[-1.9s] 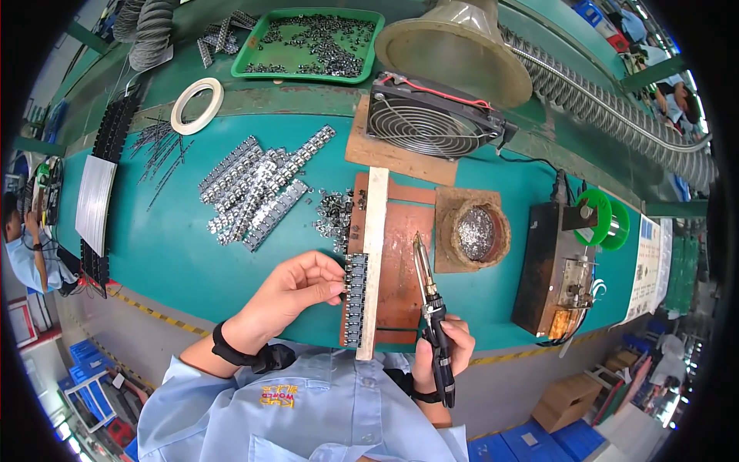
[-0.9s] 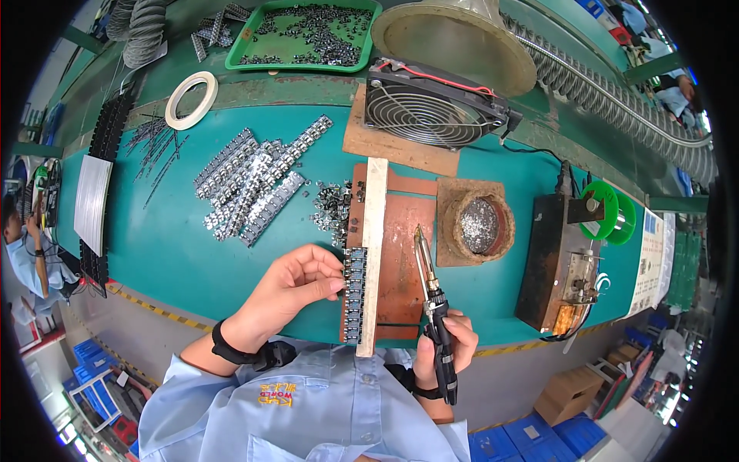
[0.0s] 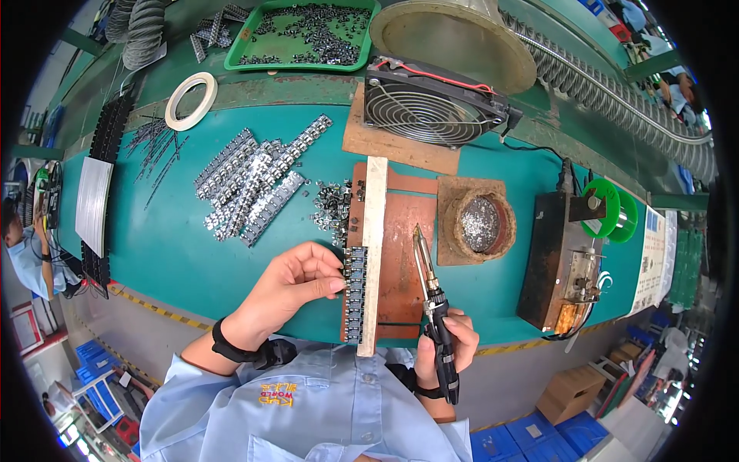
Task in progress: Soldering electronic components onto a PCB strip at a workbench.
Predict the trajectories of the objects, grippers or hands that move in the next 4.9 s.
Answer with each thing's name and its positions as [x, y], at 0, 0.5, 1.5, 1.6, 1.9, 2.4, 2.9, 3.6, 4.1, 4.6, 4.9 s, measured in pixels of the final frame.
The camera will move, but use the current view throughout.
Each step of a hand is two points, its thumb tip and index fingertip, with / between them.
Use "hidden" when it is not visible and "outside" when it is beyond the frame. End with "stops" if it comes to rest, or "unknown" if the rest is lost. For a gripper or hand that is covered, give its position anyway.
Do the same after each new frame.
black soldering iron: [436, 310] [425, 313] [385, 274] [383, 274] [388, 279] [404, 350] [387, 353] [392, 353] [393, 356] [480, 322] [460, 316]
left hand: [340, 282]/[336, 269] [337, 282]/[336, 265] [339, 279]/[338, 264] [339, 281]/[338, 265] [339, 286]/[338, 268] [332, 281]/[329, 260] [329, 284]/[327, 261] [331, 282]/[326, 263] [332, 282]/[328, 262] [335, 284]/[328, 269] [313, 273]/[309, 261]
right hand: [418, 340]/[448, 321] [396, 347]/[429, 328] [363, 308]/[366, 300] [363, 309]/[366, 301] [360, 316]/[363, 302] [386, 383]/[421, 344] [385, 380]/[398, 355] [390, 381]/[403, 355] [390, 379]/[404, 354] [449, 332]/[483, 322] [436, 338]/[466, 320]

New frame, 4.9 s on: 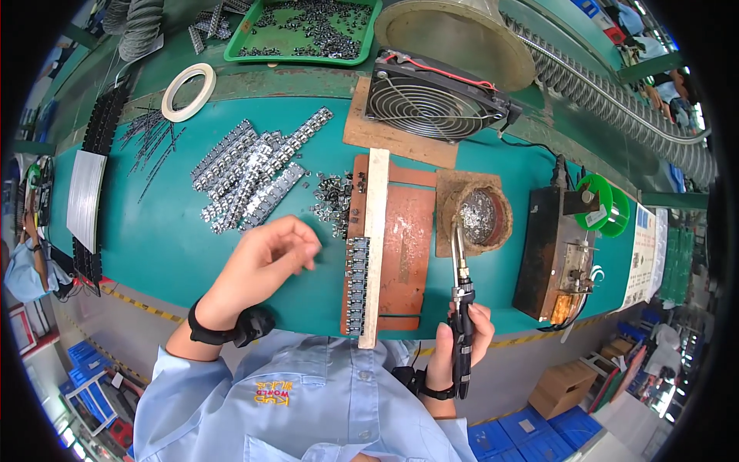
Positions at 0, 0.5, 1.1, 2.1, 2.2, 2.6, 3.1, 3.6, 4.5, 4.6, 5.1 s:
black soldering iron: [463, 304] [449, 293] [461, 352] [454, 306] [453, 306] [455, 300] [455, 306] [456, 312] [396, 348] stops
small metal component: hidden hidden hidden [335, 285] [335, 286] [346, 283] [352, 285] [349, 285] [342, 284] stops
left hand: [318, 263]/[314, 250] [307, 231]/[308, 217] [307, 279]/[298, 269] [325, 283]/[332, 278] [326, 282]/[333, 279] [340, 280]/[344, 278] [346, 282]/[348, 283] [343, 284]/[344, 287] [337, 284]/[338, 290] stops
right hand: [440, 326]/[469, 308] [431, 316]/[459, 296] [437, 363]/[467, 350] [435, 326]/[462, 310] stops

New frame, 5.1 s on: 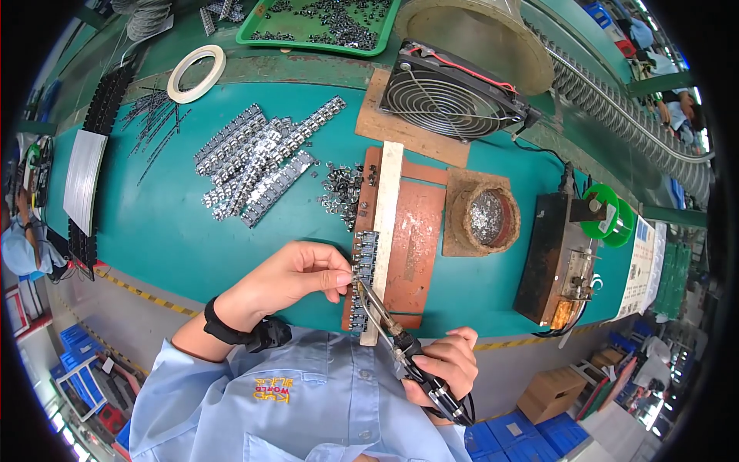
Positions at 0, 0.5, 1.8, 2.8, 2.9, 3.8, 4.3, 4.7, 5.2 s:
black soldering iron: [406, 346] [404, 348] [471, 306] [458, 321] [456, 319] [456, 314] [460, 311] [462, 311] [456, 322]
small metal component: hidden hidden hidden [321, 313] [321, 313] [342, 312] [358, 297] [362, 295] [364, 294]
right hand: [400, 375]/[416, 357] [399, 376]/[417, 358] [455, 334]/[478, 312] [442, 345]/[465, 324] [440, 345]/[463, 323] [440, 344]/[465, 321] [444, 341]/[468, 317] [444, 339]/[468, 321] unknown

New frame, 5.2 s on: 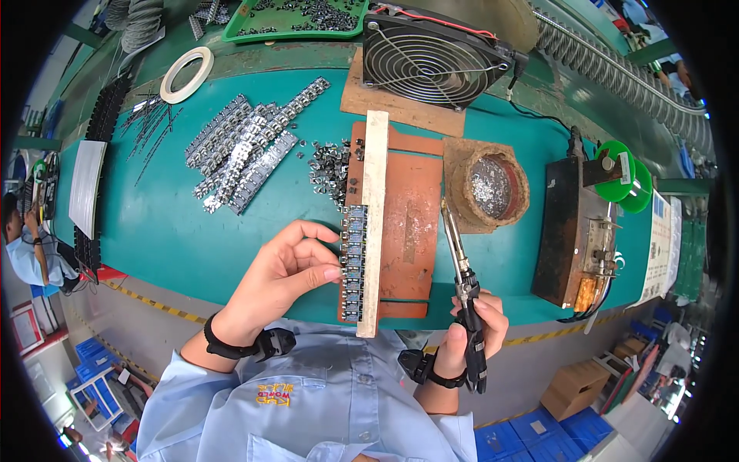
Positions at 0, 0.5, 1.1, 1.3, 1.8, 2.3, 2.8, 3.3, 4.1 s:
black soldering iron: [461, 303] [453, 317] [386, 351] [385, 352] [392, 352] [393, 352] [424, 344] [488, 275] [485, 282]
small metal component: [343, 270] [329, 274] [326, 274] [326, 274] [323, 275] [324, 275] [326, 275] [337, 273] hidden
left hand: [336, 269]/[334, 240] [328, 275]/[330, 278] unknown

